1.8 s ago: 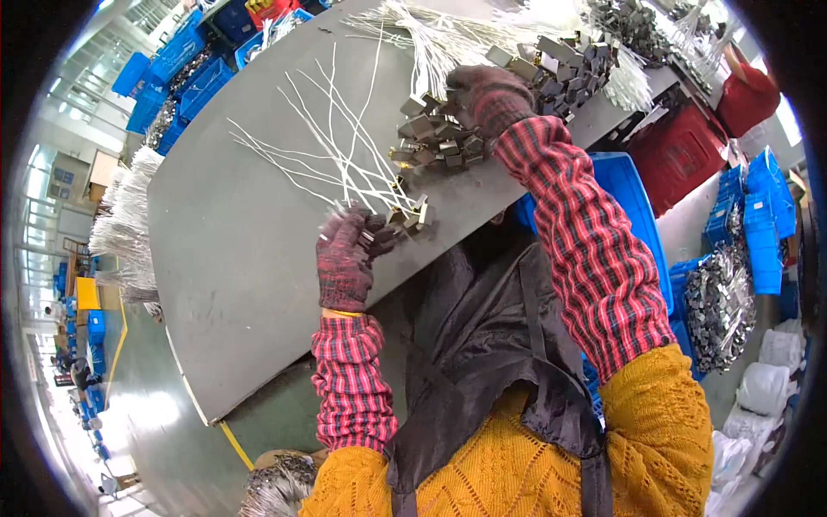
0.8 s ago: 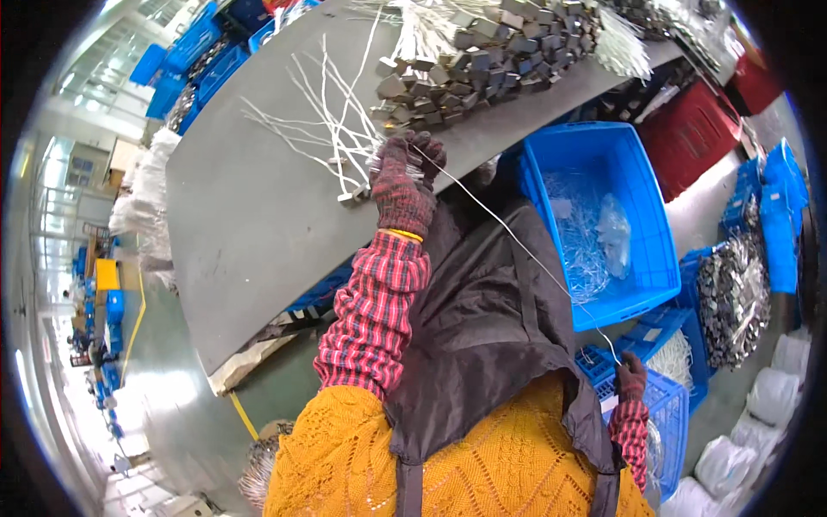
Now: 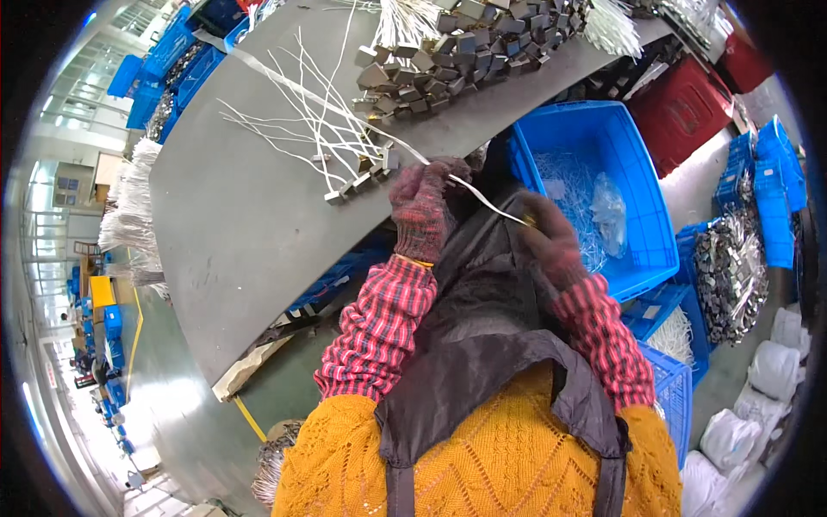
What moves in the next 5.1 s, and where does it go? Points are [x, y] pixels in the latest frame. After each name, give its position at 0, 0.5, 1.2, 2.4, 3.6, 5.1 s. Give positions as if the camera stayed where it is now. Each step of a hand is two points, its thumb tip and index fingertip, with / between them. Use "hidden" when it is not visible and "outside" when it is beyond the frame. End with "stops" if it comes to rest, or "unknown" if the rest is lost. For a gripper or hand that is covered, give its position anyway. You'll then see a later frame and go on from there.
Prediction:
white wire with metal end piece: [388, 137] [320, 149] hidden hidden hidden hidden
white wire with metal end piece: hidden hidden hidden [514, 221] [342, 139] hidden
bunch of short white sleeves: [437, 189] [387, 188] [317, 171] [391, 149] [393, 187] [423, 167]
left hand: [434, 160]/[453, 162] [373, 161]/[391, 156] [303, 153]/[311, 160] [379, 121]/[392, 114] [382, 158]/[407, 157] [438, 165]/[437, 156]
right hand: [526, 233]/[529, 201] [445, 203]/[448, 163] [394, 62]/[393, 37] [636, 342]/[636, 332] [485, 222]/[483, 198] [473, 158]/[473, 152]

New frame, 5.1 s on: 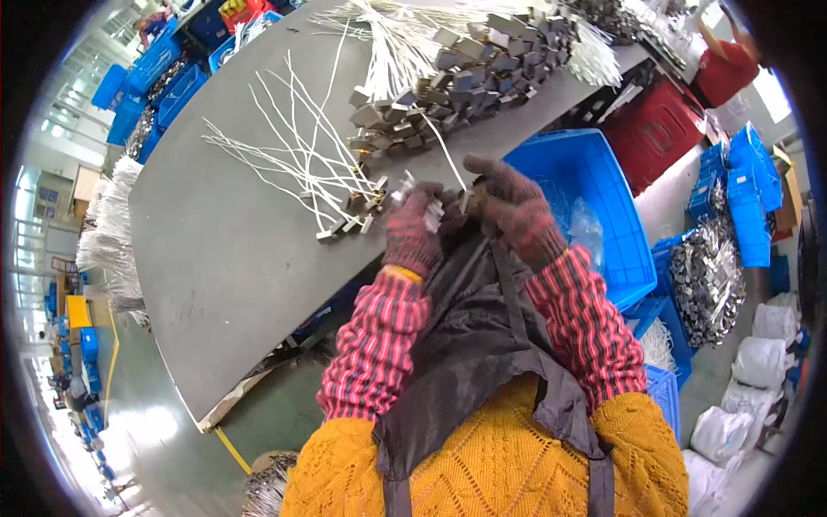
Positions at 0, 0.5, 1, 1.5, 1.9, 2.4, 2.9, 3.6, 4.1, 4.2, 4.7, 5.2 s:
white wire with metal end piece: [429, 123] [526, 264] [505, 252] [492, 259] [491, 261] [410, 183] [322, 169] hidden hidden hidden hidden hidden
white wire with metal end piece: hidden hidden hidden hidden hidden hidden hidden hidden [434, 122] [450, 149] [510, 243] [494, 248]
bunch of short white sleeves: [421, 203] [435, 183] [395, 186] [370, 206] [368, 206] [453, 240] [396, 221] [337, 210] [424, 195] [452, 192] [394, 183] [400, 187]
left hand: [436, 202]/[434, 192] [439, 168]/[449, 165] [393, 166]/[402, 160] [358, 177]/[373, 172] [348, 181]/[366, 172] [463, 218]/[471, 209] [403, 200]/[417, 199] [342, 192]/[352, 187] [450, 195]/[446, 186] [462, 178]/[466, 175] [390, 160]/[402, 158] [405, 170]/[418, 166]
right hand: [476, 197]/[473, 190] [619, 369]/[620, 357] [617, 360]/[618, 352] [611, 350]/[611, 340] [608, 345]/[609, 336] [531, 275]/[530, 255] [437, 226]/[443, 189] [431, 103]/[419, 90] [472, 230]/[477, 220] [514, 282]/[519, 268] [616, 367]/[617, 358] [597, 340]/[597, 331]

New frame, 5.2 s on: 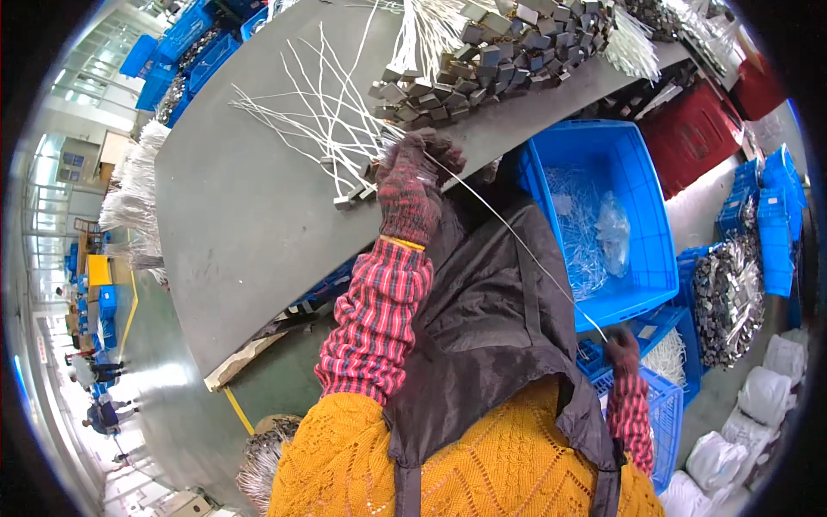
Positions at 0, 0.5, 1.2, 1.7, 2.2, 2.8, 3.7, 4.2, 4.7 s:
white wire with metal end piece: [509, 229] [323, 140] hidden hidden hidden hidden hidden hidden hidden
white wire with metal end piece: hidden hidden hidden [451, 111] [512, 174] [542, 281] [376, 169] hidden hidden
white wire with metal end piece: hidden hidden hidden [433, 103] [483, 114] [483, 114] [483, 114] [483, 114] [433, 119]
bunch of short white sleeves: [411, 158] [399, 189] [339, 175] [444, 193] [453, 199] [463, 207] [417, 220] [410, 208] [404, 197]
left hand: [416, 140]/[431, 137] [398, 162]/[407, 158] [333, 154]/[344, 158] [473, 196]/[461, 178] [428, 148]/[440, 151] [463, 186]/[479, 182] [413, 184]/[436, 186] [336, 162]/[340, 165] [419, 189]/[420, 168]
right hand: [609, 338]/[610, 329] [455, 202]/[462, 158] [409, 102]/[412, 62] [487, 217]/[474, 195] [568, 302]/[577, 274] [621, 391]/[623, 379] [537, 273]/[549, 227] [399, 167]/[405, 117] [446, 211]/[450, 195]

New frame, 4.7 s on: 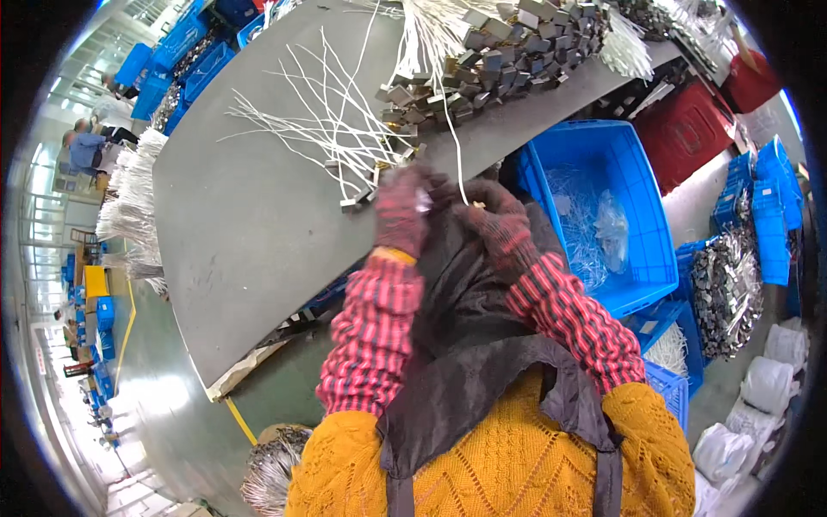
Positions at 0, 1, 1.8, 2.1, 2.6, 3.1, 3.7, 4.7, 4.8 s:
white wire with metal end piece: [448, 119] [534, 225] [528, 232] [451, 156] [377, 148] hidden hidden hidden hidden
white wire with metal end piece: hidden hidden hidden hidden hidden hidden [522, 223] [464, 170] [430, 149]
bunch of short white sleeves: [416, 196] [429, 154] [439, 167] [441, 184] [443, 212] [336, 188] [485, 190] [481, 211] [469, 210]
left hand: [431, 188]/[431, 168] [418, 128]/[437, 126] [430, 139]/[449, 136] [509, 187]/[522, 187] [441, 183]/[452, 176] [333, 168]/[343, 165] [486, 165]/[500, 168] [477, 174]/[491, 174] [487, 182]/[502, 181]
right hand: [458, 209]/[461, 194] [625, 363]/[628, 355] [620, 358]/[623, 350] [575, 259]/[578, 241] [480, 230]/[490, 187] [459, 116]/[454, 94] [621, 337]/[621, 331] [596, 290]/[590, 283] [555, 245]/[554, 223]

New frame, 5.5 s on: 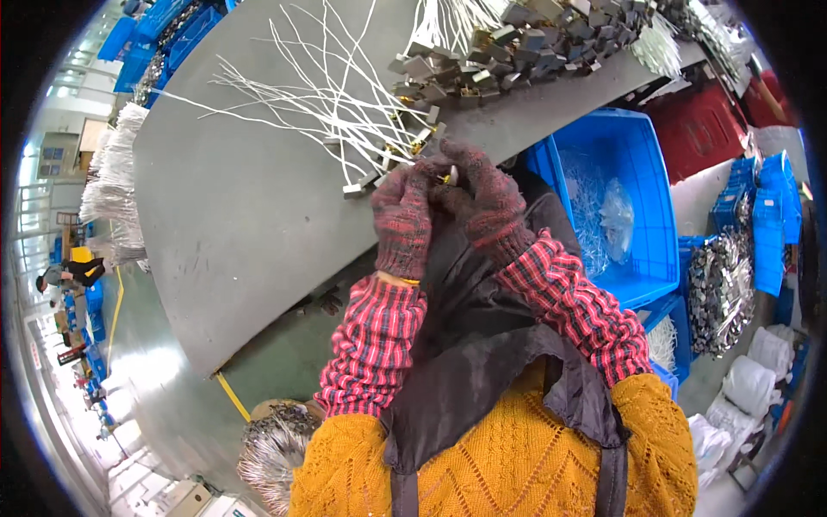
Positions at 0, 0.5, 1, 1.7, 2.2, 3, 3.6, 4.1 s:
white wire with metal end piece: hidden hidden [499, 117] [548, 245] [536, 245] [497, 166] [443, 174] [386, 147]
bunch of short white sleeves: [391, 200] [320, 196] [510, 187] [460, 157] [445, 169] [443, 190] [442, 210] [458, 231]
left hand: [413, 168]/[432, 170] [320, 176]/[322, 172] [521, 163]/[534, 171] [448, 121]/[463, 115] [441, 127]/[452, 124] [461, 158]/[480, 162] [435, 162]/[453, 160] [444, 181]/[466, 180]
right hand: [438, 193]/[447, 147] [453, 60]/[452, 37] [552, 282]/[547, 268] [633, 361]/[636, 352] [625, 352]/[628, 343] [555, 235]/[554, 218] [552, 279]/[534, 256] [526, 265]/[530, 208]

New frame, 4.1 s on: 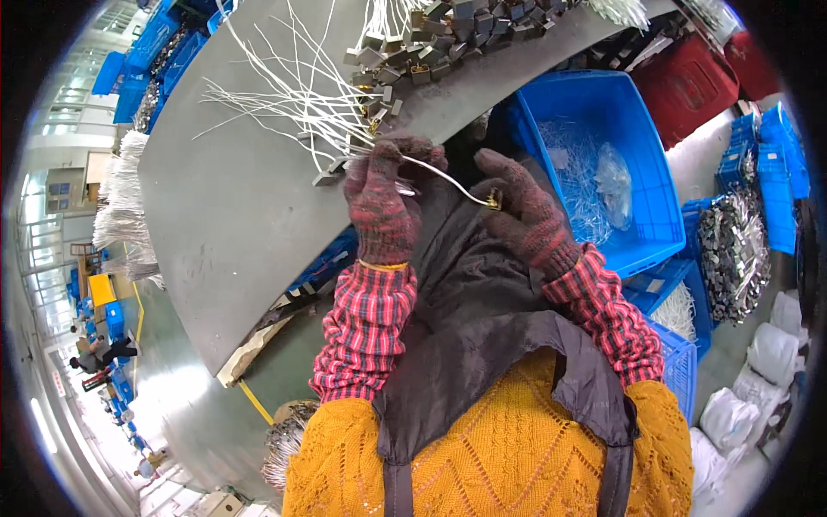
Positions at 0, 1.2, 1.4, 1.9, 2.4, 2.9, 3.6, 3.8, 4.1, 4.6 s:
white wire with metal end piece: hidden [414, 59] [498, 151] [525, 185] [449, 109] [331, 113] [257, 102] hidden hidden hidden
white wire with metal end piece: hidden hidden hidden hidden hidden hidden hidden hidden [406, 57] [533, 193]
bunch of short white sleeves: [403, 187] [404, 143] [444, 122] [395, 121] [405, 145] [416, 173] [319, 170] [298, 170] [410, 148] [417, 117]
left hand: [380, 143]/[405, 140] [421, 127]/[433, 121] [456, 100]/[467, 97] [374, 87]/[386, 79] [477, 140]/[494, 134] [396, 133]/[421, 131] [291, 153]/[303, 150] [291, 148]/[300, 138] [417, 124]/[423, 121] [398, 85]/[417, 81]
right hand: [492, 220]/[485, 161] [469, 169]/[460, 153] [612, 288]/[611, 283] [637, 326]/[637, 324] [591, 265]/[586, 261] [495, 209]/[502, 163] [375, 117]/[374, 66] [373, 58]/[377, 33] [464, 177]/[453, 152] [641, 329]/[640, 324]

